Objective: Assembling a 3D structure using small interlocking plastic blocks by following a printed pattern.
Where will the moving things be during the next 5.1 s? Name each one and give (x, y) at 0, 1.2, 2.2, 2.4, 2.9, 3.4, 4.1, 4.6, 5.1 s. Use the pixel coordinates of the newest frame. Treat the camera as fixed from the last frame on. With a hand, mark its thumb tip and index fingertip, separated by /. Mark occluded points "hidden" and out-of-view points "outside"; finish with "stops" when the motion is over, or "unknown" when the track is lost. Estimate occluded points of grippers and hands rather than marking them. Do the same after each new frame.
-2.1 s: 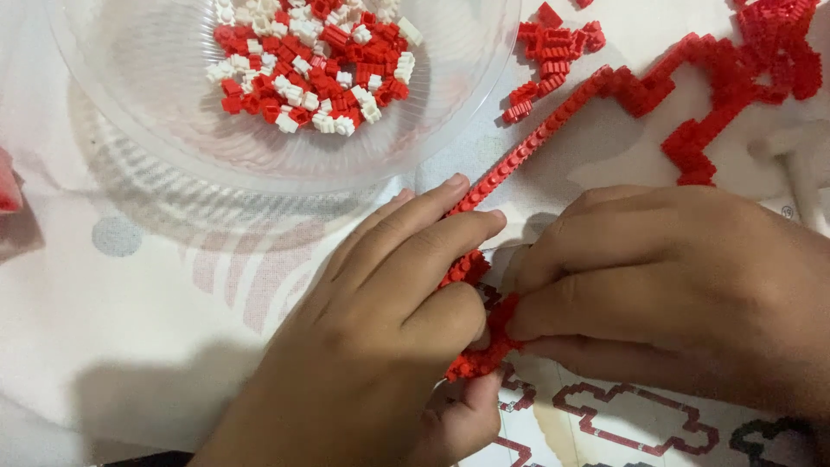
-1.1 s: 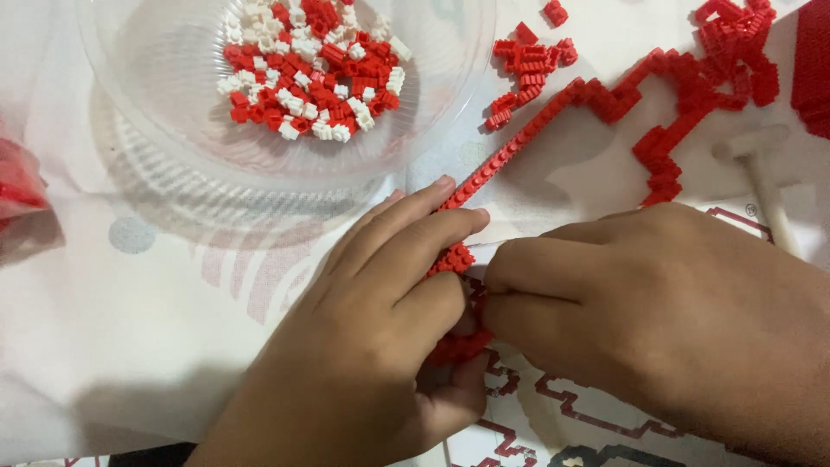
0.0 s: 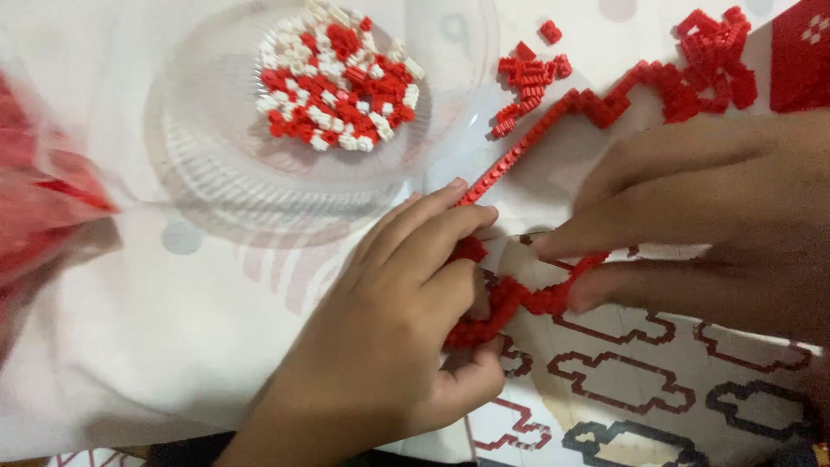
red block outline frame: (558, 208) (526, 242) (555, 209) (559, 220) stops
tiny red block: hidden hidden (521, 236) (528, 229) (529, 213) (529, 196) (504, 308) (497, 299) (495, 302)
left hand: (482, 348)/(464, 304) (482, 376)/(479, 306) (489, 330)/(475, 298) (471, 333)/(465, 315) (473, 322)/(464, 298) (477, 325)/(463, 301) (473, 323)/(457, 320) (469, 331)/(447, 323) (471, 325)/(443, 327)
right hand: (529, 288)/(510, 251) (373, 44)/(371, 63) (531, 242)/(516, 225) (548, 258)/(506, 217) (543, 213)/(525, 200) (542, 212)/(532, 197) (520, 325)/(517, 312) (513, 322)/(512, 310) (511, 324)/(509, 308)

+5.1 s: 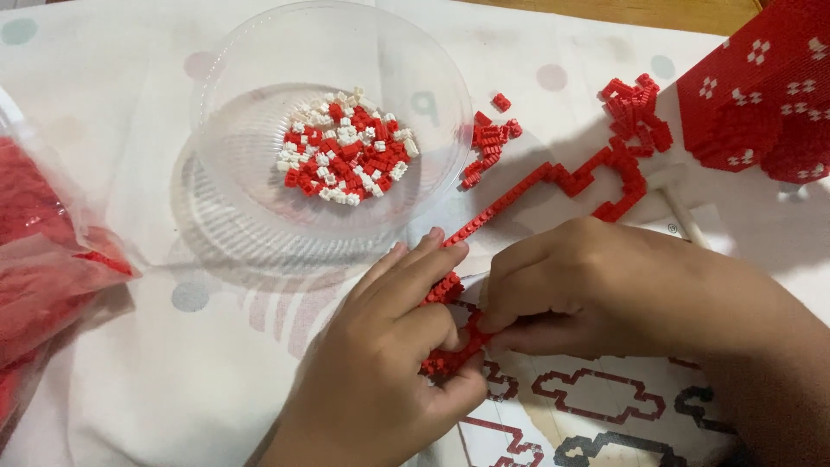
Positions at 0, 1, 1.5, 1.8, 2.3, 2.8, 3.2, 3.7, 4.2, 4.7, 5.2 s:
red block outline frame: (519, 254) (521, 253) (521, 257) (522, 253) (528, 251) (503, 258) (492, 239) (499, 238) (502, 239) (521, 273) (511, 270)
left hand: (461, 354)/(436, 358) (449, 349)/(440, 352) (456, 357)/(439, 352) (460, 353)/(441, 356) (468, 355)/(459, 341) (468, 336)/(473, 310) (459, 323)/(465, 302) (455, 335)/(462, 314) (461, 336)/(472, 322) (489, 366)/(490, 341) (474, 369)/(485, 334)
right hand: (494, 349)/(492, 336) (491, 343)/(515, 344) (498, 345)/(518, 350) (511, 343)/(505, 350) (537, 231)/(547, 223) (584, 142)/(595, 113) (573, 131)/(589, 122) (582, 120)/(600, 131) (586, 125)/(609, 132) (608, 160)/(624, 167) (667, 90)/(686, 126)

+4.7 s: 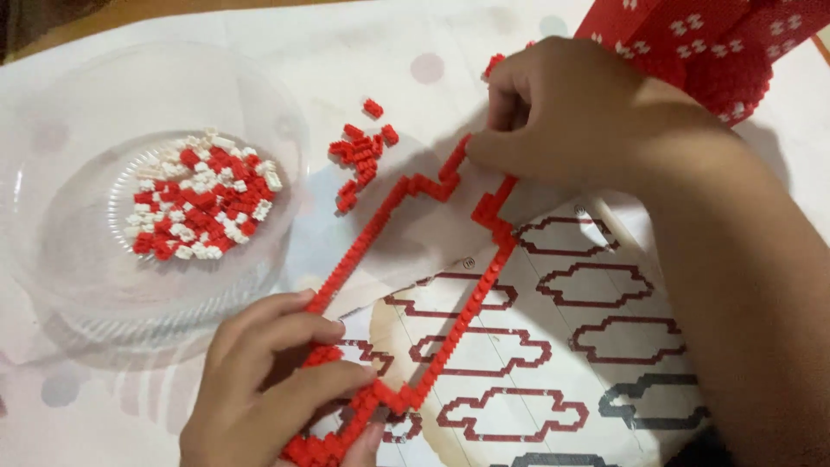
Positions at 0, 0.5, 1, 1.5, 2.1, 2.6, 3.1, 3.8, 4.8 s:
red block outline frame: (405, 296) (402, 291) (407, 288) (397, 292) (392, 288) (380, 292) (374, 287) (378, 289) (386, 281)
long red block: hidden hidden hidden hidden (447, 291) (409, 294) (386, 379) (382, 378) (396, 372)
left hand: (379, 406)/(376, 379) (372, 409)/(376, 370) (364, 431)/(369, 359) (398, 459)/(369, 394) (407, 452)/(369, 391) (382, 437)/(368, 381) (355, 421)/(336, 407) (352, 419)/(347, 405) (357, 420)/(346, 401)
right hand: (489, 151)/(508, 155) (541, 59)/(569, 94) (504, 136)/(539, 151) (517, 149)/(528, 152) (466, 301)/(478, 305) (426, 304)/(397, 295) (408, 398)/(379, 384) (393, 398)/(376, 383) (412, 379)/(381, 376)

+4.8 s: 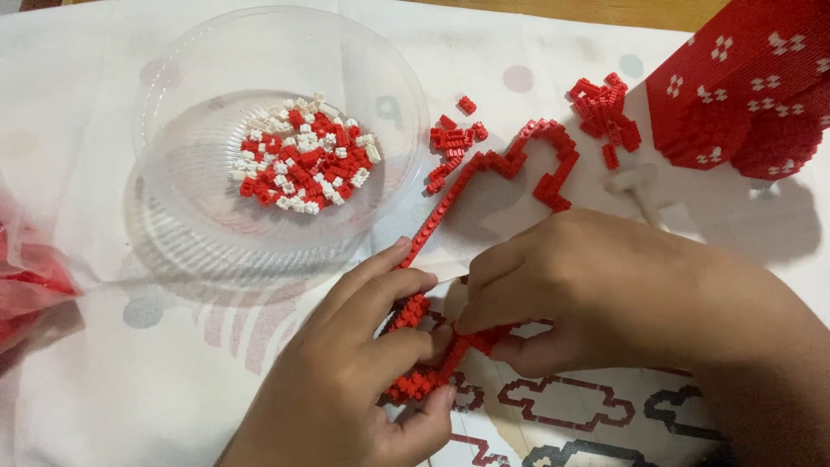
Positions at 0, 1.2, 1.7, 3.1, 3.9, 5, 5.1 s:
red block outline frame: (480, 257) (485, 257) (487, 257) (492, 261) (501, 283) (488, 292) (486, 288)
left hand: (438, 378)/(431, 359) (433, 388)/(424, 373) (445, 381)/(453, 335) (461, 363)/(470, 337) (416, 358)/(433, 324) (429, 392)/(406, 362) (434, 379)/(404, 352)
right hand: (493, 348)/(464, 342) (518, 337)/(507, 349) (519, 339)/(468, 306) (543, 173)/(576, 173) (550, 143)/(561, 169) (537, 121)/(546, 160) (543, 113)/(549, 153)

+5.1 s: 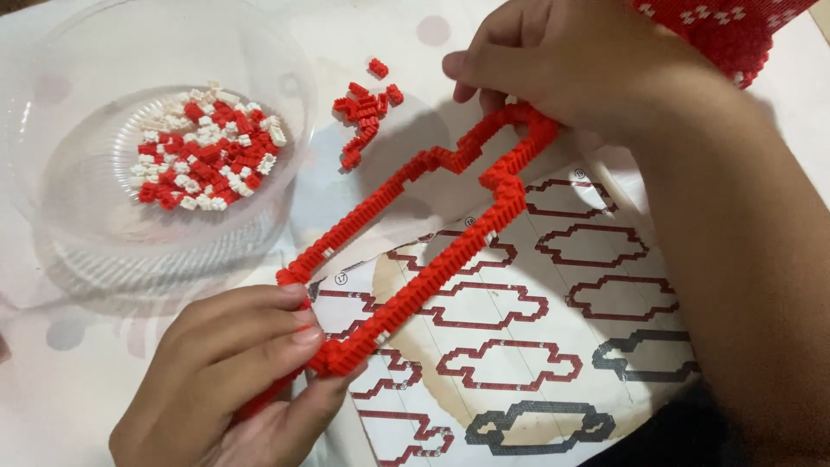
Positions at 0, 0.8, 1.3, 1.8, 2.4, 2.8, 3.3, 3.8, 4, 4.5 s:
red block outline frame: (402, 257) (387, 242) (388, 245) (395, 238) (397, 237) (397, 249) (393, 251) (368, 250) stops
left hand: (354, 358)/(309, 336) (368, 349)/(338, 327) (377, 354)/(341, 346) (389, 340)/(377, 319) (361, 337)/(354, 308) (374, 347)/(359, 320) (366, 362)/(340, 320) (353, 366)/(317, 346) (352, 364)/(315, 352) (349, 360)/(326, 326)
right hand: (447, 59)/(460, 103) (511, 15)/(534, 73) (500, 26)/(536, 82) (495, 30)/(520, 84) (443, 53)/(436, 42) (423, 89)/(413, 69) (281, 120)/(313, 129) (248, 141)/(266, 143) (240, 131)/(263, 143) (437, 250)/(434, 263)

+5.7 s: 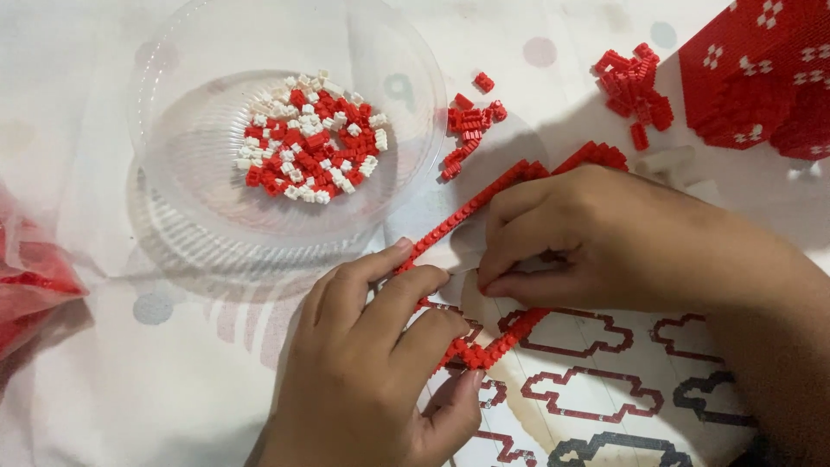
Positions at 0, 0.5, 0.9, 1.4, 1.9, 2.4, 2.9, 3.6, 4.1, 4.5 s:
tiny red block: hidden hidden (481, 297) (477, 302) (478, 328) (479, 357) (479, 357) (481, 357) (480, 355) hidden
left hand: (458, 358)/(451, 331) (461, 357)/(452, 331) (464, 357)/(464, 329) (461, 357)/(446, 336) (458, 357)/(436, 346) stops
right hand: (493, 291)/(492, 291) (488, 277)/(493, 282) (487, 266)/(480, 267) (496, 302)/(485, 296) (480, 300)/(479, 304) (494, 371)/(485, 365) (490, 367)/(489, 360) (490, 357)/(498, 352) (487, 353)/(506, 349) (526, 325)/(533, 349)

